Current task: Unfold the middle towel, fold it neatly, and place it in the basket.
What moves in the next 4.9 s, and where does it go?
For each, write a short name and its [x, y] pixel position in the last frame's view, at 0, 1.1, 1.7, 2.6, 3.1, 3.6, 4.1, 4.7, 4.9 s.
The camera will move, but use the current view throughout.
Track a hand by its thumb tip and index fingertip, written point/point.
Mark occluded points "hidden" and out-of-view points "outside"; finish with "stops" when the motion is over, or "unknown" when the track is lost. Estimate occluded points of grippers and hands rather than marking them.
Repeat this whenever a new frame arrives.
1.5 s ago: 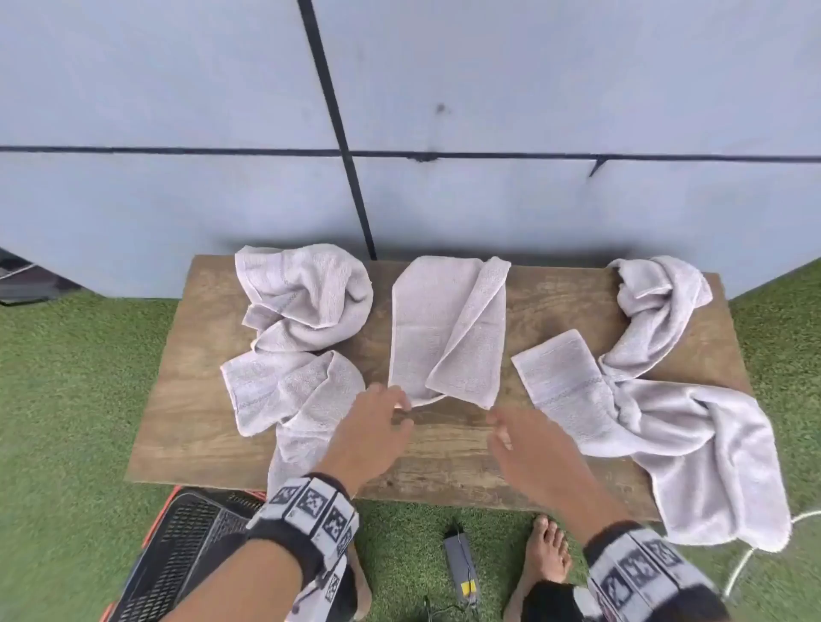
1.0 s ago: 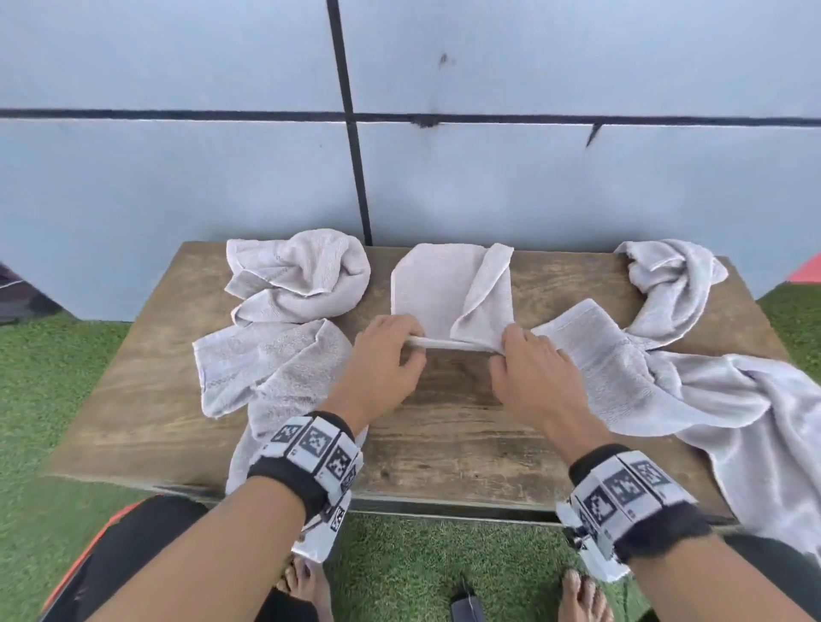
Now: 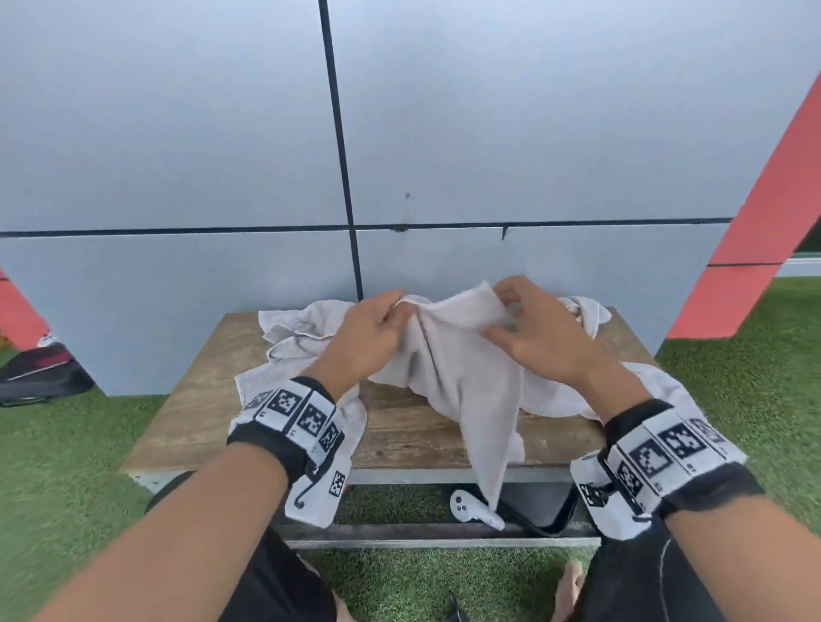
light grey towel with checkered stripe: [464, 365] [448, 370] [459, 363] [455, 380] [457, 374] [465, 375] [479, 370] [466, 424] [468, 422]
left hand: [407, 304]/[399, 325] [434, 325]/[401, 325] [420, 319]/[400, 330] [442, 312]/[428, 316] [444, 295]/[428, 303] [456, 308]/[435, 316] [409, 332]/[401, 334] [442, 408]/[438, 411] [449, 434]/[446, 427]
right hand: [484, 329]/[490, 301] [458, 292]/[469, 299] [481, 295]/[482, 295] [431, 321]/[436, 315] [443, 307]/[444, 295] [458, 292]/[462, 299] [518, 272]/[511, 272] [484, 413]/[496, 415] [478, 419]/[478, 424]

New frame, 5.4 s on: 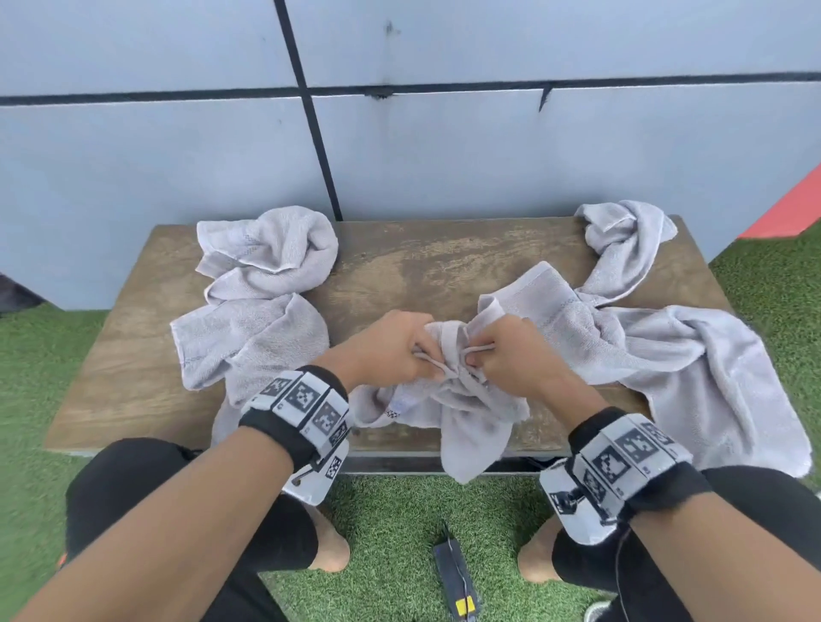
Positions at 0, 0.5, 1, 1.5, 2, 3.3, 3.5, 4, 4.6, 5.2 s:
light grey towel with checkered stripe: [455, 391] [427, 118] [429, 122] [431, 182] [447, 241] [435, 385] [429, 351] [431, 350] [432, 352] [444, 401]
left hand: [440, 375]/[443, 368] [388, 93]/[381, 88] [320, 40]/[329, 46] [297, 164]/[313, 163] [295, 215]/[295, 235] [310, 295]/[314, 302] [313, 257]/[317, 267] [334, 262]/[335, 264] [367, 269]/[342, 279] [427, 363]/[430, 333]
right hand: [475, 355]/[486, 373] [511, 45]/[513, 59] [531, 37]/[532, 47] [550, 162]/[558, 177] [590, 249]/[585, 253] [558, 293]/[559, 309] [532, 248]/[535, 262] [502, 249]/[511, 259] [486, 258]/[494, 268] [476, 354]/[478, 353]

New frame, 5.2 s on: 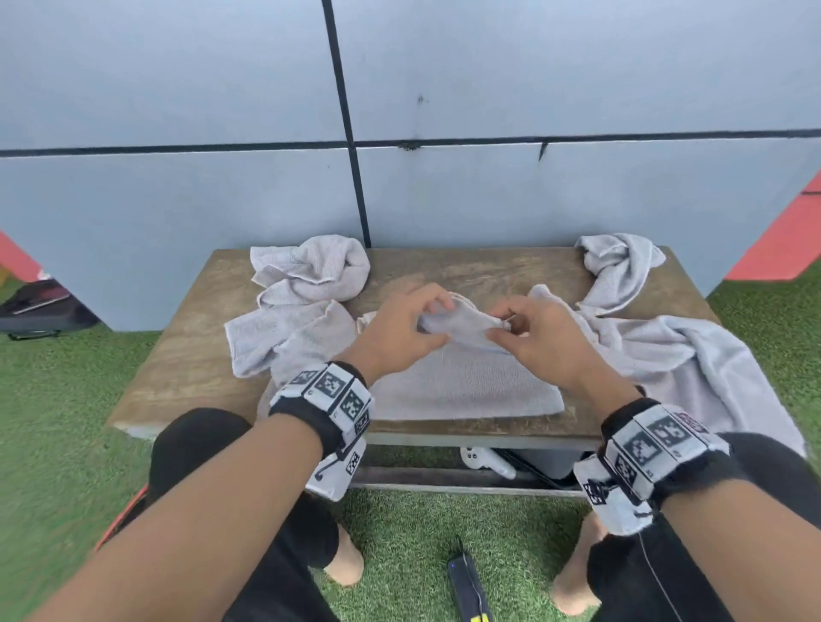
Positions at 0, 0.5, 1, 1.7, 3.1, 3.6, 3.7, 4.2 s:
light grey towel with checkered stripe: [462, 372] [438, 383] [440, 376] [449, 372] [449, 374] [454, 373] [458, 372] [464, 358]
left hand: [447, 340]/[450, 315] [445, 354]/[436, 345] [447, 335]/[453, 329] [462, 318]/[465, 316] [463, 321]/[458, 322] [467, 326]/[456, 327] [466, 333]/[454, 335] [425, 323]/[424, 324]
right hand: [488, 332]/[490, 330] [450, 358]/[451, 338] [462, 334]/[461, 336] [479, 315]/[474, 319] [467, 318]/[466, 319] [470, 316]/[470, 322] [472, 312]/[472, 315] [533, 285]/[534, 288]

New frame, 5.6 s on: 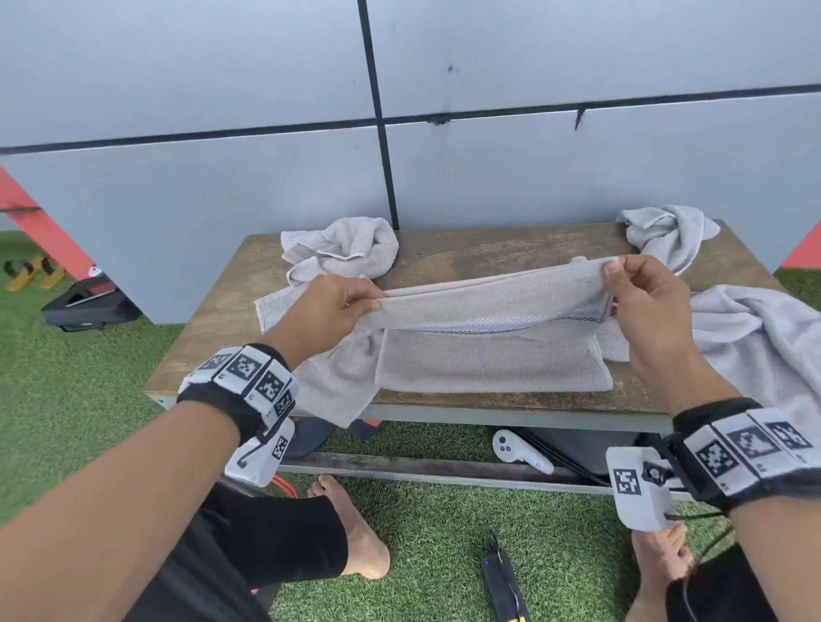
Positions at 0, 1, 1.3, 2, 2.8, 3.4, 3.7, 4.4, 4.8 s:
light grey towel with checkered stripe: [490, 331] [492, 328] [492, 330] [482, 220] [479, 296] [482, 300] [479, 306] [479, 301] [474, 232]
left hand: [374, 303]/[385, 304] [372, 289]/[372, 297] [367, 295]/[363, 301] [357, 124]/[358, 129] [385, 293]/[380, 300] [387, 263]/[384, 273] [391, 269]/[388, 277] [393, 264]/[388, 265] [368, 231]/[365, 223]
right hand: [607, 261]/[602, 268] [619, 263]/[609, 271] [607, 268]/[597, 277] [623, 86]/[620, 94] [609, 277]/[613, 295] [582, 244]/[586, 254] [555, 251]/[563, 257] [557, 250]/[558, 250] [594, 218]/[599, 218]

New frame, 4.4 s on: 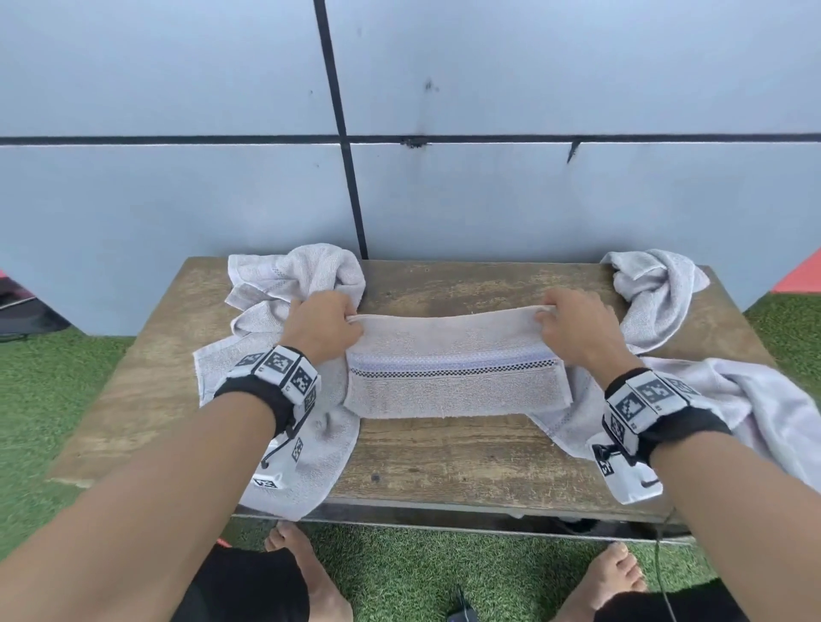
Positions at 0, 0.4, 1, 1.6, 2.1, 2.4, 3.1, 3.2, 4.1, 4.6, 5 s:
light grey towel with checkered stripe: [454, 365] [452, 314] [455, 432] [455, 440] [452, 435] [454, 436] [452, 423] stops
left hand: [357, 320]/[351, 321] [323, 310]/[320, 299] [341, 445]/[323, 459] [331, 438]/[319, 452] [328, 450]/[318, 457] [325, 430]/[315, 423] [450, 428]/[447, 384] [449, 426]/[447, 382] [422, 414]/[392, 367] [401, 408]/[376, 367] [403, 417]/[378, 372]
right hand: [542, 313]/[542, 310] [591, 311]/[597, 310] [572, 465]/[605, 499] [579, 470]/[610, 489] [565, 499]/[587, 514] [563, 497]/[591, 493] [460, 432]/[463, 388] [460, 431]/[464, 386] [474, 430]/[496, 381] [511, 426]/[541, 385] [507, 424]/[538, 386]

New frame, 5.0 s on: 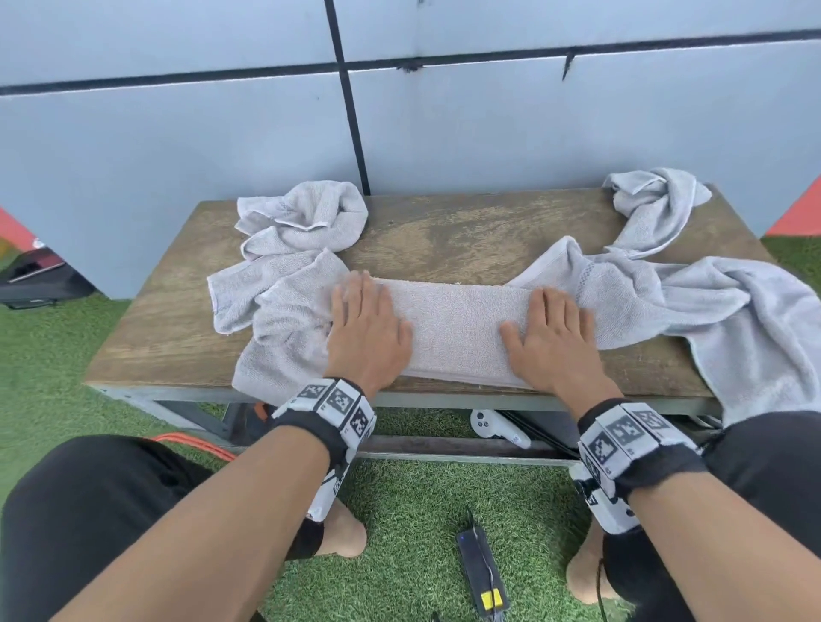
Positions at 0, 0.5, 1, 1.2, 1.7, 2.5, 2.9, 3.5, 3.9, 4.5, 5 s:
light grey towel with checkered stripe: [457, 331] [473, 327] [459, 325] [452, 319] [446, 309] [427, 317] [424, 344] [438, 336] stops
left hand: [405, 318]/[381, 282] [454, 332]/[464, 301] [406, 352]/[434, 324] [435, 401]/[451, 324] [460, 388]/[456, 350] [389, 320]/[395, 348] [381, 320]/[372, 352] [398, 292]/[387, 320] [391, 286]/[381, 307] [403, 314]/[397, 296] [431, 327]/[413, 288]
right hand: [506, 322]/[537, 291] [550, 314]/[564, 315] [516, 344]/[523, 371] [502, 329]/[497, 349] [504, 307]/[487, 322] [460, 400]/[450, 340] [453, 335]/[476, 361] [472, 308]/[490, 340] [474, 306]/[487, 337] [470, 305]/[488, 294] [448, 328]/[450, 292]

